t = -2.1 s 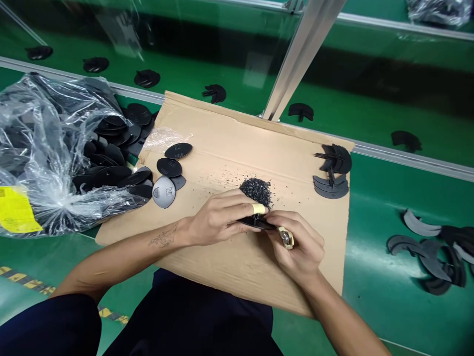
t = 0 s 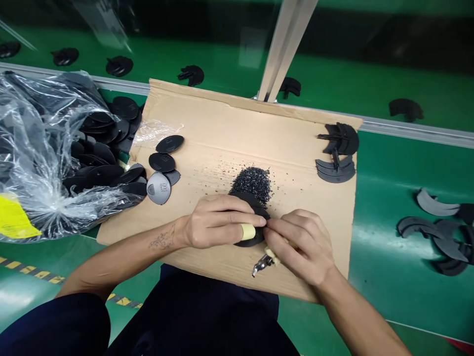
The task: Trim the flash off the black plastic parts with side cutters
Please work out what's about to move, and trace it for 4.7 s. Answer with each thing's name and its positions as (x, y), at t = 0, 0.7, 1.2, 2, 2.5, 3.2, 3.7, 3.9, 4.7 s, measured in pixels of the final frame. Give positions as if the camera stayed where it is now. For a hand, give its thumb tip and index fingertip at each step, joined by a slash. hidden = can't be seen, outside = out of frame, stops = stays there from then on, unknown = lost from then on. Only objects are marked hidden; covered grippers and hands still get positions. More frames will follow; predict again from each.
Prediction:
side cutters with pale yellow handles: (267, 260) (283, 244) (267, 262) (267, 264) (307, 223) (269, 222) (292, 219) (272, 223) (326, 211)
black oval plastic plate: (250, 233) (247, 224) (254, 223) (247, 224) (262, 217) (254, 209) (267, 207) (259, 212) (297, 203)
left hand: (249, 228)/(253, 227) (250, 222)/(259, 215) (254, 226)/(260, 212) (251, 234)/(261, 212) (251, 233)/(266, 209) (254, 209)/(246, 215) (256, 210)/(248, 213) (256, 213)/(250, 216) (261, 209)/(252, 209)
right hand: (270, 230)/(260, 238) (272, 227)/(265, 223) (270, 232)/(261, 240) (269, 233)/(259, 238) (275, 215)/(279, 216) (263, 217)/(262, 205) (272, 211)/(271, 214) (268, 216)/(264, 213) (304, 199)/(296, 204)

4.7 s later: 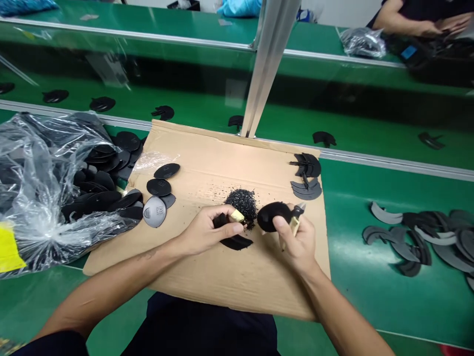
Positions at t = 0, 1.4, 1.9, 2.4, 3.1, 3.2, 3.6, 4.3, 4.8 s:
side cutters with pale yellow handles: (295, 221) (280, 228) (304, 216) (314, 212) (314, 193) (312, 193) (299, 211) (298, 227) (283, 248)
black oval plastic plate: (273, 216) (267, 235) (288, 218) (296, 219) (286, 196) (284, 197) (268, 217) (258, 236) (252, 233)
black curved plastic part with stem: (236, 122) (236, 122) (236, 122) (236, 122) (157, 104) (157, 106) (229, 166) (241, 199) (243, 229)
left hand: (246, 223)/(240, 224) (252, 226)/(248, 229) unknown
right hand: (277, 212)/(274, 217) (261, 227)/(257, 224) (291, 212)/(284, 215) (296, 212)/(292, 206) (286, 193)/(291, 184) (284, 194)/(287, 186) (273, 211)/(274, 206) (266, 225)/(264, 218) (257, 231)/(256, 225)

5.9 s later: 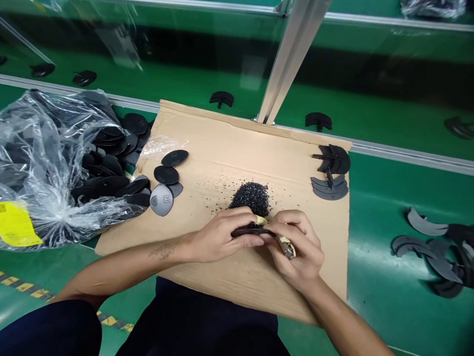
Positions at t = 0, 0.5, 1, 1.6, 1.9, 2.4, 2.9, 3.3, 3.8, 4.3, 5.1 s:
side cutters with pale yellow handles: (287, 247) (283, 249) (286, 226) (282, 226) (283, 227) (283, 231) (286, 251) (283, 255) (290, 245) (268, 233) (279, 236)
black oval plastic plate: (253, 232) (251, 236) (251, 223) (250, 223) (250, 223) (252, 223) (251, 233) (254, 234) (249, 230) (247, 235) (244, 233)
left hand: (266, 242)/(263, 229) (263, 238)/(258, 231) (255, 212)/(248, 226) (252, 215)/(255, 204) (252, 215)/(259, 200) (250, 218)/(263, 202) (256, 239)/(264, 218) (254, 235)/(263, 221) (255, 236)/(261, 218) (257, 245)/(258, 228) (258, 242)/(256, 227)
right hand: (264, 231)/(262, 227) (261, 236)/(261, 231) (261, 221)/(268, 229) (257, 222)/(273, 234) (258, 223)/(273, 234) (259, 223)/(266, 231) (267, 236)/(260, 231) (267, 238)/(259, 233) (266, 234)/(265, 229) (267, 227)/(260, 217) (265, 230)/(262, 225)

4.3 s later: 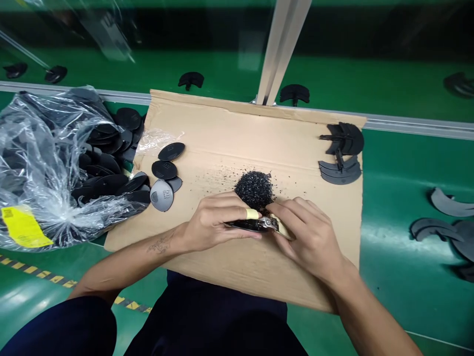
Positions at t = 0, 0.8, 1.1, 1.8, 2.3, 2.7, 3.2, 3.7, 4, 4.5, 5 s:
side cutters with pale yellow handles: (273, 223) (285, 226) (268, 245) (280, 222) (278, 227) (282, 230) (296, 214) (289, 209) (286, 206) (274, 231) (312, 218)
black oval plastic plate: (250, 226) (247, 225) (259, 220) (262, 233) (263, 234) (253, 221) (194, 110) (135, 71) (110, 68) stops
black curved plastic part with stem: (249, 224) (247, 223) (261, 217) (262, 230) (262, 232) (253, 219) (194, 108) (135, 69) (110, 68) stops
black curved plastic part with stem: (191, 79) (191, 79) (191, 79) (191, 79) (191, 79) (191, 79) (191, 79) (191, 79) outside (251, 204) (283, 205)
left hand: (261, 237)/(261, 220) (261, 234)/(259, 218) (246, 208)/(255, 207) (251, 220)/(263, 217) (251, 222)/(264, 219) (258, 223)/(261, 206) (194, 111)/(200, 113) (139, 64)/(136, 65) (171, 67)/(166, 71) (234, 194)/(236, 197) (175, 145)/(172, 140)
right hand: (272, 217)/(264, 208) (269, 221)/(266, 215) (274, 225)/(263, 225) (278, 213)/(270, 204) (281, 214)/(273, 214) (281, 217)/(272, 216) (287, 209)/(280, 207) unknown

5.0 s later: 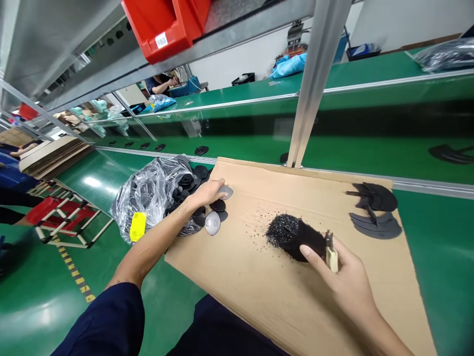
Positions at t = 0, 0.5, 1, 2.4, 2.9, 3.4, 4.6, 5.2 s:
side cutters with pale yellow handles: (330, 253) (328, 256) (324, 252) hidden hidden hidden (312, 272) (312, 274)
black curved plastic part with stem: (307, 244) (300, 249) (297, 245) (306, 240) (301, 245) (296, 249) (289, 260) (288, 261)
black oval plastic plate: (224, 192) (284, 231) (278, 223) (282, 232) (281, 237) (280, 241) (282, 250) (281, 252)
left hand: (225, 192)/(224, 188) (290, 236)/(289, 221) (279, 226)/(273, 209) (289, 230)/(294, 222) unknown
right hand: (301, 240)/(310, 247) (301, 245)/(296, 234) (297, 243)/(295, 239) unknown

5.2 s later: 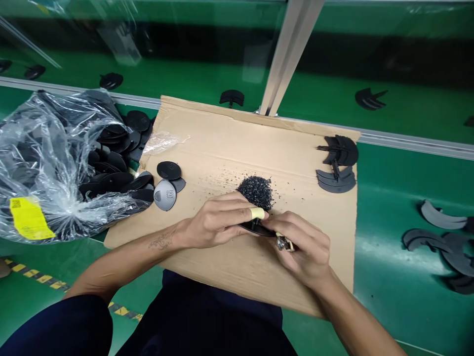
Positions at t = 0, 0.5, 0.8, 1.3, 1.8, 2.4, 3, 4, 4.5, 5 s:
side cutters with pale yellow handles: (284, 242) (286, 244) (285, 246) (286, 235) (287, 230) (287, 239) (298, 229) (273, 229) (273, 229) (288, 234)
black curved plastic part with stem: (258, 227) (258, 229) (256, 227) (259, 220) (257, 219) (256, 225) (251, 219) (255, 231) (255, 231) (251, 223)
black oval plastic plate: (253, 227) (253, 230) (252, 228) (252, 216) (251, 215) (251, 226) (249, 222) (253, 233) (253, 233) (249, 225)
left hand: (257, 228)/(271, 217) (259, 230)/(272, 218) (263, 234)/(272, 216) (260, 219)/(265, 207) (259, 215)/(263, 205) (262, 230)/(268, 214) (257, 226)/(266, 210) (263, 238)/(263, 227) (261, 238)/(262, 228) (259, 231)/(262, 216)
right hand: (270, 229)/(261, 227) (271, 231)/(263, 228) (272, 229)/(262, 227) (259, 227)/(262, 222) (261, 222)/(266, 224) (266, 227)/(261, 226) (273, 220)/(272, 208) (276, 219)/(266, 217) (277, 217)/(269, 214) (273, 226)/(266, 216)

